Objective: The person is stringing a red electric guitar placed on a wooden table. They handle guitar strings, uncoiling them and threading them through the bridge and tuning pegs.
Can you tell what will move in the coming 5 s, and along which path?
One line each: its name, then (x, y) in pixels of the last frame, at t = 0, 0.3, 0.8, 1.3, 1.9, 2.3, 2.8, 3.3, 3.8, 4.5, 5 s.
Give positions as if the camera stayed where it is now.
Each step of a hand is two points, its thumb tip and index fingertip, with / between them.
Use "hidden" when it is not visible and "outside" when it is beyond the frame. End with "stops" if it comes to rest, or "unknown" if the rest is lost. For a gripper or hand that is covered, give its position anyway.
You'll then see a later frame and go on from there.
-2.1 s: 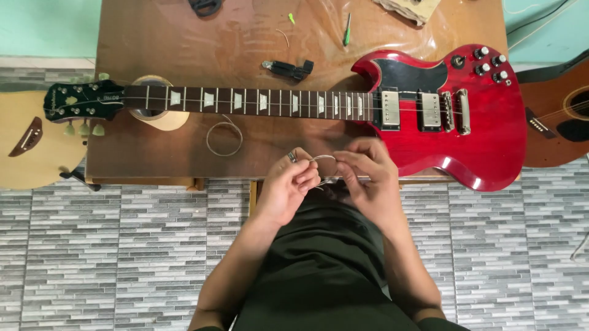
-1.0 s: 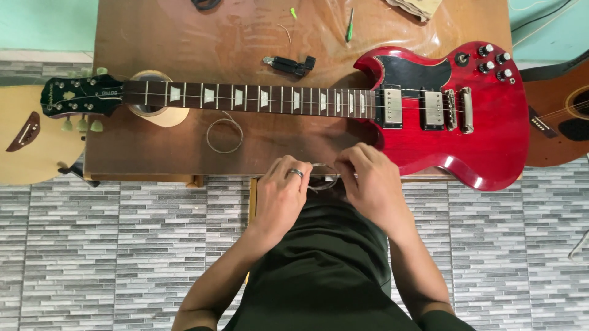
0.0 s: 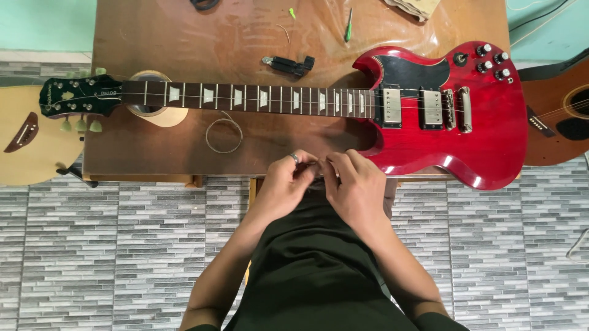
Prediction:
coiled metal guitar string: (317, 173) (309, 164) (312, 165) (290, 158) (255, 134) stops
long thin guitar string: (278, 100) (278, 100) (278, 100) (278, 100) (278, 100) (253, 93) (244, 88) (253, 84) (279, 98) (323, 232) (335, 165)
left hand: (315, 169)/(322, 165) (301, 153)/(305, 152) (301, 157)/(306, 159) (253, 157)/(236, 143) (224, 145)/(219, 143) (164, 166)/(164, 164) (38, 127)/(32, 117) (88, 100)/(84, 96) (81, 82)/(86, 80) (299, 225)/(304, 224) (353, 213)/(350, 211)
right hand: (328, 162)/(329, 159) (323, 165)/(320, 161) (324, 163)/(349, 147) (294, 159)/(298, 156) (400, 115)/(401, 102) (393, 103)/(393, 102) (182, 91)/(182, 94) (124, 93)/(131, 97) (152, 102)/(159, 100) (355, 267)/(351, 242) (353, 217)/(355, 216)

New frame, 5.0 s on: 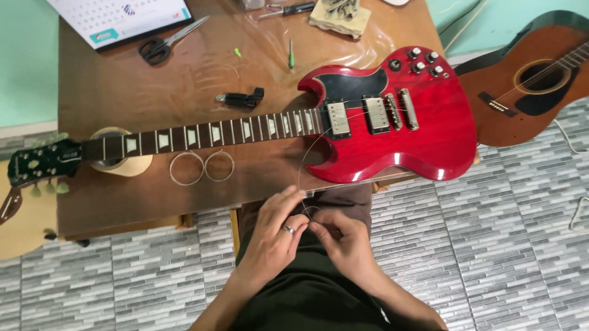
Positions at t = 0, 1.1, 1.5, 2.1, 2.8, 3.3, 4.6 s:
long thin guitar string: (300, 179) (270, 195) (270, 187) (254, 195) stops
left hand: (306, 222)/(304, 221) (303, 215)/(306, 216) (296, 213)/(296, 219) (306, 227)/(309, 232) (299, 221)/(300, 230) (297, 223)/(300, 231) (298, 240)/(294, 248)
right hand: (312, 227)/(315, 225) (320, 212)/(316, 212) (313, 214)/(318, 218) (314, 231)/(316, 226) (319, 229)/(311, 231) (310, 230)/(312, 228) (304, 246)/(303, 242)

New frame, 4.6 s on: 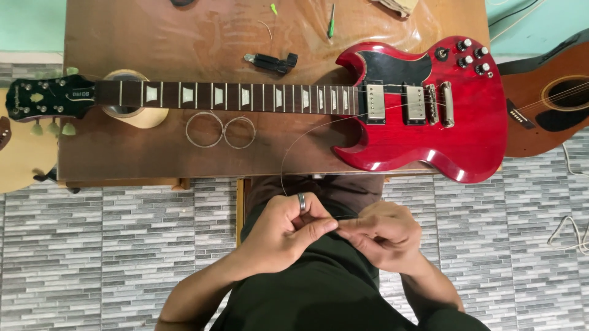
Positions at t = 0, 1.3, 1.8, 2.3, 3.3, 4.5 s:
long thin guitar string: (282, 171) (283, 138) (249, 144) (270, 122) (461, 147) (353, 261)
right hand: (339, 231)/(339, 227) (397, 107)/(407, 109) (435, 104)/(434, 106) (466, 112)/(469, 116) (465, 212)/(458, 215) (493, 125)/(488, 128)

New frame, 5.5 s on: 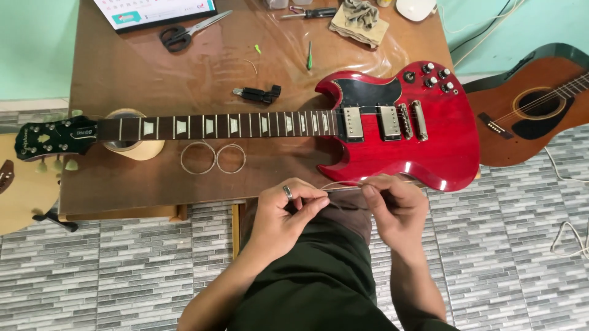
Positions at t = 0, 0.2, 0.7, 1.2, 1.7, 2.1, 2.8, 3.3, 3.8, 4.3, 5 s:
long thin guitar string: (341, 187) (332, 189) (336, 155) (287, 142) (317, 184) (310, 200) (313, 191) (313, 195) (319, 191) (310, 191) (309, 198)
left hand: (327, 200)/(326, 195) (325, 194)/(319, 173) (314, 159)/(325, 157) (277, 151)/(295, 155) (306, 185)/(316, 183) (307, 192)/(307, 196) (311, 185)/(310, 185) (307, 181)/(313, 180) (315, 185)/(318, 185) (302, 181)/(304, 184) (303, 196)/(308, 188)
right hand: (362, 186)/(357, 186) (346, 188)/(338, 185) (349, 188)/(357, 175) (356, 185)/(347, 189) (320, 179)/(316, 180) (319, 192)/(316, 206) (317, 180)/(314, 190) (318, 182)/(313, 184) (330, 180)/(322, 182) (318, 181)/(315, 182) (322, 185)/(320, 190)

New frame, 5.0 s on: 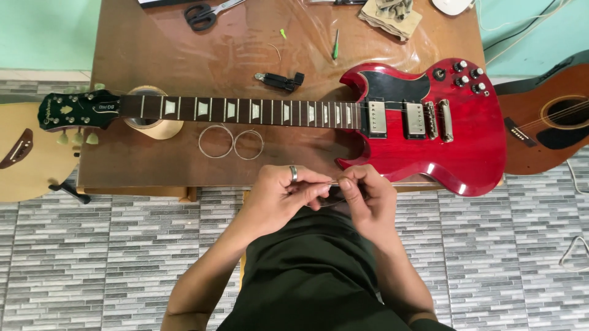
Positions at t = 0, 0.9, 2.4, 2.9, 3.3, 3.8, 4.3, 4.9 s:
long thin guitar string: (331, 191) (331, 185) (321, 162) (326, 153) (326, 158) (323, 161) (309, 161) (324, 166)
left hand: (326, 189)/(332, 181) (311, 172)/(323, 177) (309, 134)/(312, 158) (299, 127)/(312, 144) (295, 129)/(330, 153) (304, 137)/(317, 159) (284, 136)/(292, 158) (312, 154)/(317, 173)
right hand: (346, 178)/(343, 184) (340, 183)/(333, 180) (358, 125)/(340, 124) (350, 125)/(339, 138) (354, 135)/(340, 143) (339, 139)/(329, 150) (342, 140)/(332, 139) (311, 167)/(317, 148)

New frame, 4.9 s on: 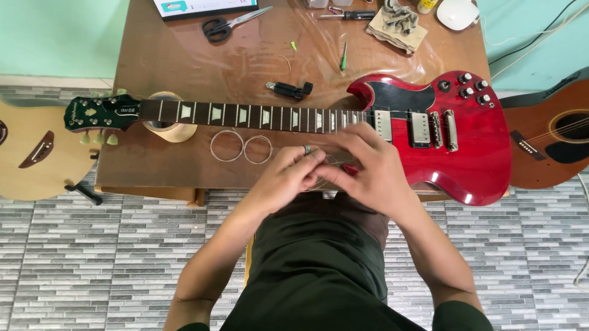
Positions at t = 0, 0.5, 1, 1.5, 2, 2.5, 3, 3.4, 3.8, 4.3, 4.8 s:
left hand: (318, 156)/(323, 174) (305, 138)/(323, 155) (302, 135)/(314, 151) (303, 136)/(316, 151) (300, 132)/(308, 149) (321, 143)/(338, 162) (324, 140)/(331, 156) (314, 133)/(322, 147) (316, 137)/(321, 153) (318, 140)/(315, 157) (320, 144)/(324, 162)
right hand: (317, 167)/(322, 149) (344, 144)/(337, 155) (343, 141)/(332, 148) (354, 134)/(348, 142) (346, 159)/(336, 166) (350, 157)/(351, 173) (352, 140)/(348, 163) (350, 140)/(344, 156) (357, 147)/(343, 157) (351, 153)/(343, 160) (354, 150)/(346, 162)

